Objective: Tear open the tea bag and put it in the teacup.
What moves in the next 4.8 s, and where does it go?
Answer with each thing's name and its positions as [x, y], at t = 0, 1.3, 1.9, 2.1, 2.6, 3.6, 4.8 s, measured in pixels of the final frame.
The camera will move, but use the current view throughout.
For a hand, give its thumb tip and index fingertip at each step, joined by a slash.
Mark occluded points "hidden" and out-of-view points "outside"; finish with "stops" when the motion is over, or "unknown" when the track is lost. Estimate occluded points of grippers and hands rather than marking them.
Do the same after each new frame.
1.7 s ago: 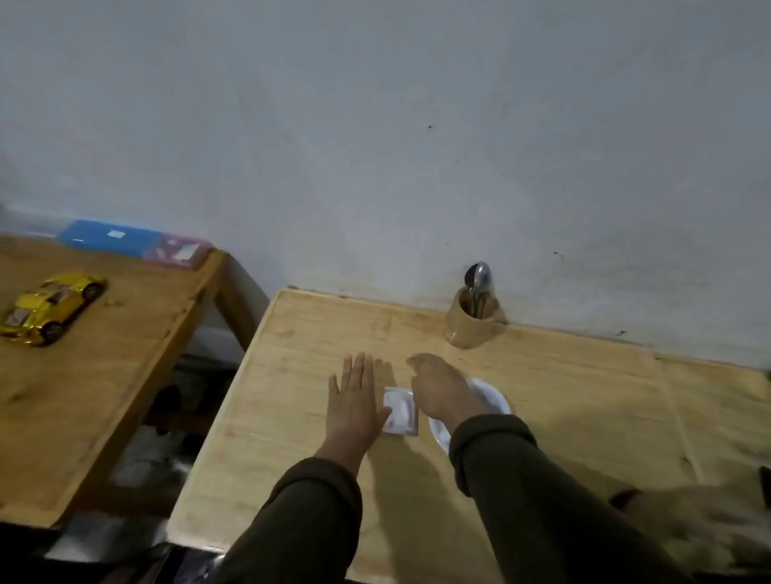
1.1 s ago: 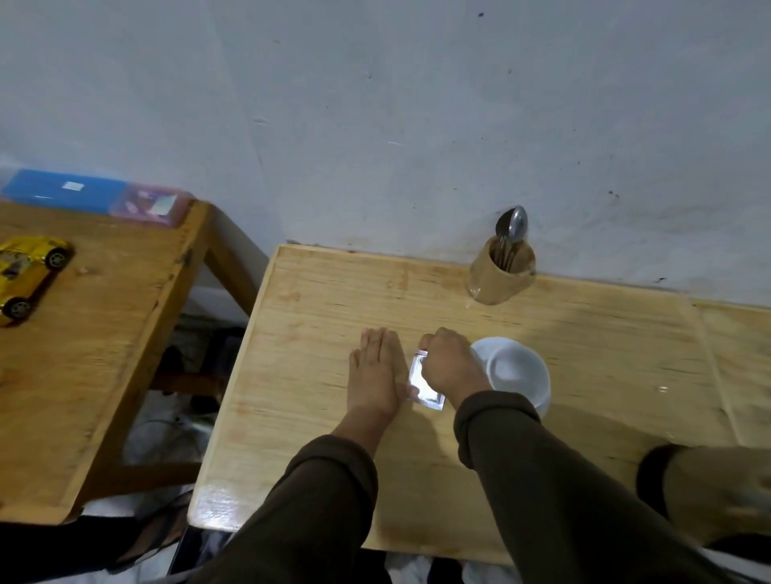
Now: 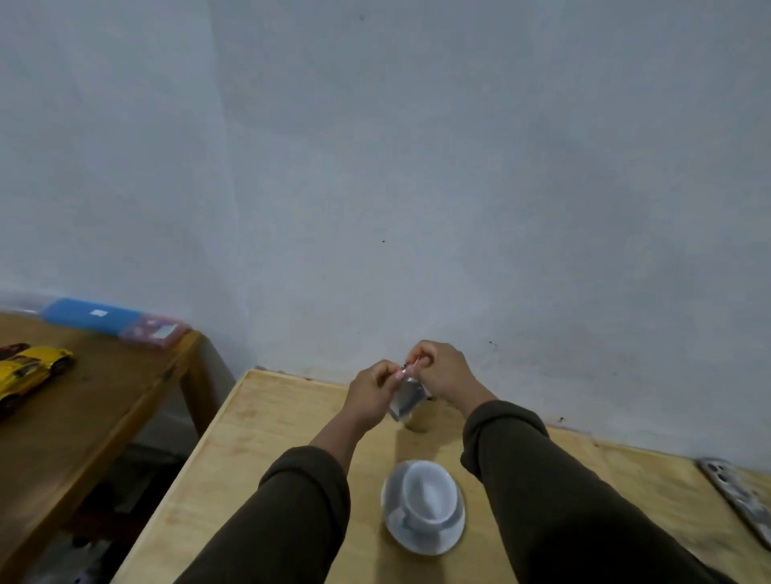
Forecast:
small white tea sachet: [408, 396] [411, 424] [422, 482] [423, 482] [438, 469] [432, 471] [347, 484]
left hand: [401, 372]/[406, 382] [397, 397]/[416, 411] [415, 467]/[406, 477] [422, 480]/[414, 484] [432, 426]/[418, 464] [434, 443]/[422, 469] [330, 490]/[337, 485]
right hand: [415, 368]/[407, 369] [435, 428]/[436, 429] [432, 500]/[428, 477] [428, 495]/[428, 480] [449, 478]/[451, 491] [439, 480]/[449, 485] [360, 492]/[358, 487]

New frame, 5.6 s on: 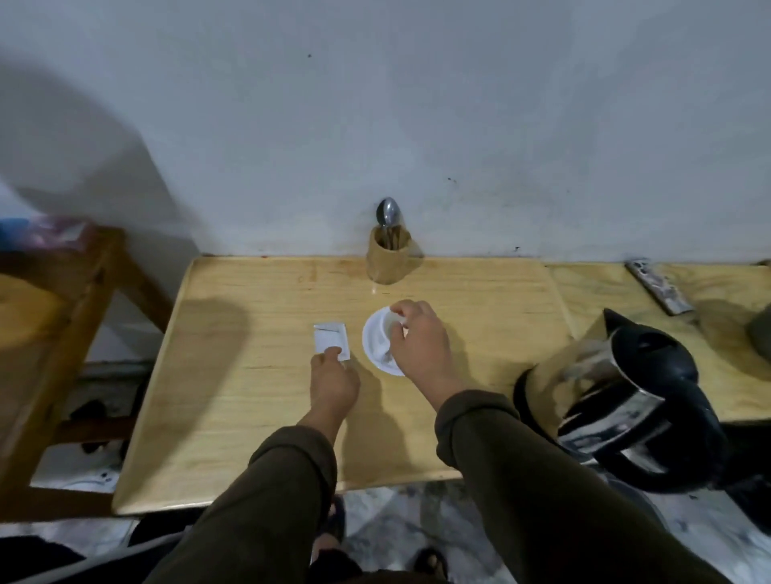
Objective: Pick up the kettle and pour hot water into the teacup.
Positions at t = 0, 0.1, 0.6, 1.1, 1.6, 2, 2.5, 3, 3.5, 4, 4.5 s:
steel electric kettle with black handle: [620, 397] [620, 397] [620, 397] [591, 385] [580, 380] [525, 352] [507, 356] [501, 357] [509, 360] stops
left hand: [349, 367]/[337, 348] [368, 372]/[352, 356] [415, 385]/[391, 364] [428, 392]/[394, 367] [395, 365]/[384, 378] [380, 348]/[375, 371] [386, 342]/[376, 363] stops
right hand: [401, 323]/[394, 308] [434, 328]/[427, 309] [600, 396]/[596, 373] [681, 444]/[696, 441] [682, 423]/[686, 409] [614, 355]/[615, 342] [558, 322]/[555, 313] [541, 315]/[538, 303] [546, 313]/[542, 299] [547, 307]/[544, 292] [545, 304]/[542, 288]

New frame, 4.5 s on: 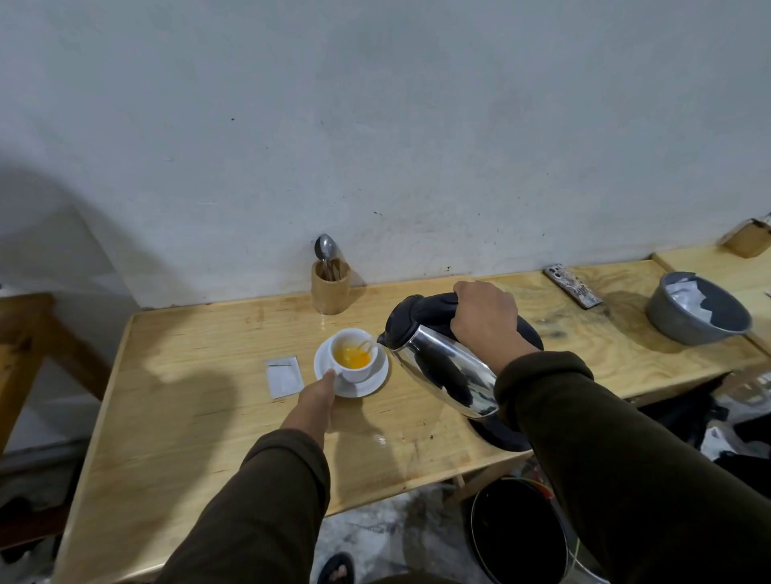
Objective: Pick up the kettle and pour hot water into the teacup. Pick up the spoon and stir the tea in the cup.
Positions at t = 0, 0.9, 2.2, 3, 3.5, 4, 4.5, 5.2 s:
steel electric kettle with black handle: [447, 358] [455, 358] [543, 381] [540, 385] [555, 352] stops
left hand: [334, 366]/[326, 388] [332, 367]/[328, 390] [378, 397]/[346, 386] [374, 402]/[352, 389] [339, 378]/[323, 386] [330, 369]/[323, 388] [330, 365]/[334, 372] [331, 366]/[330, 374]
right hand: [462, 305]/[459, 293] [483, 311]/[478, 301] [601, 402]/[600, 391] [588, 393]/[631, 377] [486, 348]/[496, 328] [390, 287]/[388, 292] [340, 263]/[352, 264] [322, 266]/[337, 267]

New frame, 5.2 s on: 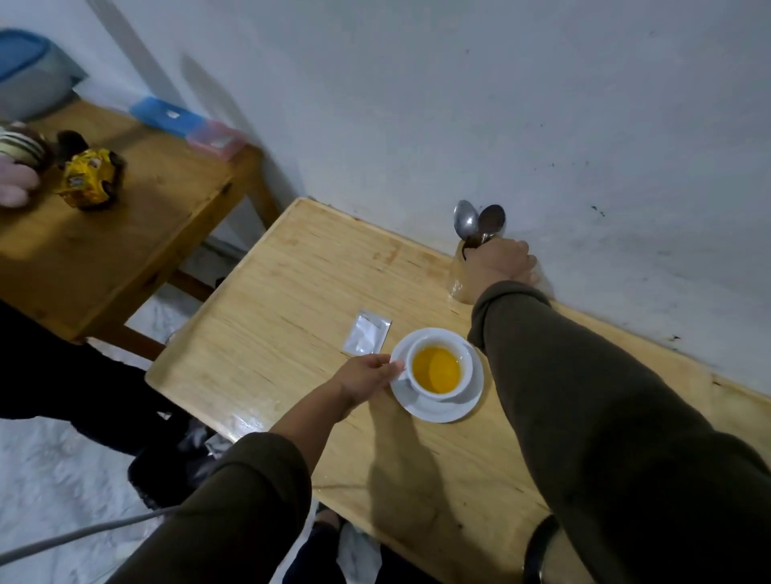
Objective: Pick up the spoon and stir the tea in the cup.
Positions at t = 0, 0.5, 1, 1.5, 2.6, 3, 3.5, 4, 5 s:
shiny metal spoon: [470, 244] [471, 241] [491, 245] [444, 373] [453, 371] [457, 364] [456, 359] stops
right hand: [471, 245]/[493, 254] [477, 238]/[489, 242] [482, 249]/[481, 256] [444, 382]/[424, 364] [461, 366]/[453, 364] [455, 361]/[450, 352] [454, 352]/[447, 347] [452, 352]/[444, 348] [448, 355]/[439, 353]

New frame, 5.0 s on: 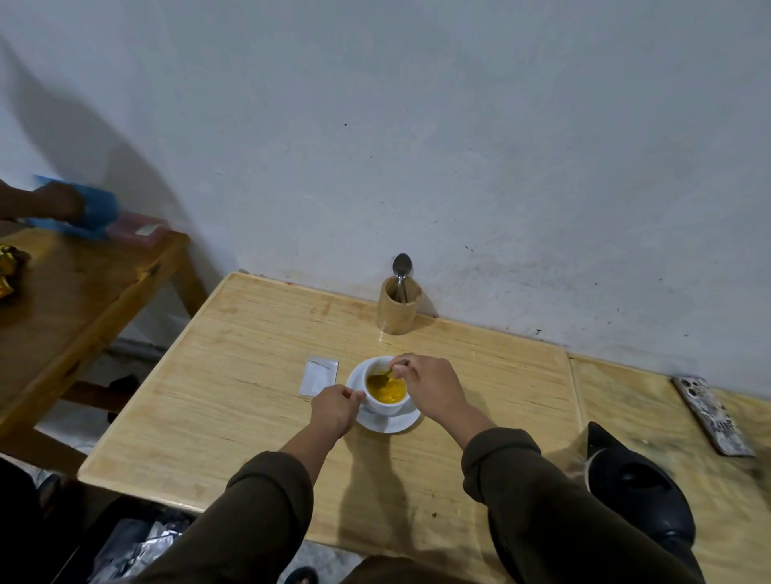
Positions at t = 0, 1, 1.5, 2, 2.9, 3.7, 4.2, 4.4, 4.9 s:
shiny metal spoon: [399, 370] [396, 372] [398, 374] [400, 377] [400, 371] [401, 389] [396, 425] [400, 437] [441, 431]
left hand: [360, 387]/[354, 400] [359, 388]/[355, 403] [359, 388]/[354, 405] [360, 387]/[354, 401] [360, 387]/[354, 402] [360, 388]/[354, 403] [362, 389]/[356, 400] [359, 390]/[356, 400] [376, 422]/[349, 396]
right hand: [397, 362]/[390, 365] [400, 367]/[391, 370] [403, 367]/[394, 372] [403, 365]/[394, 371] [403, 367]/[392, 365] [393, 381]/[386, 380] [396, 427]/[393, 446] [402, 458]/[404, 451] [434, 457]/[439, 456]

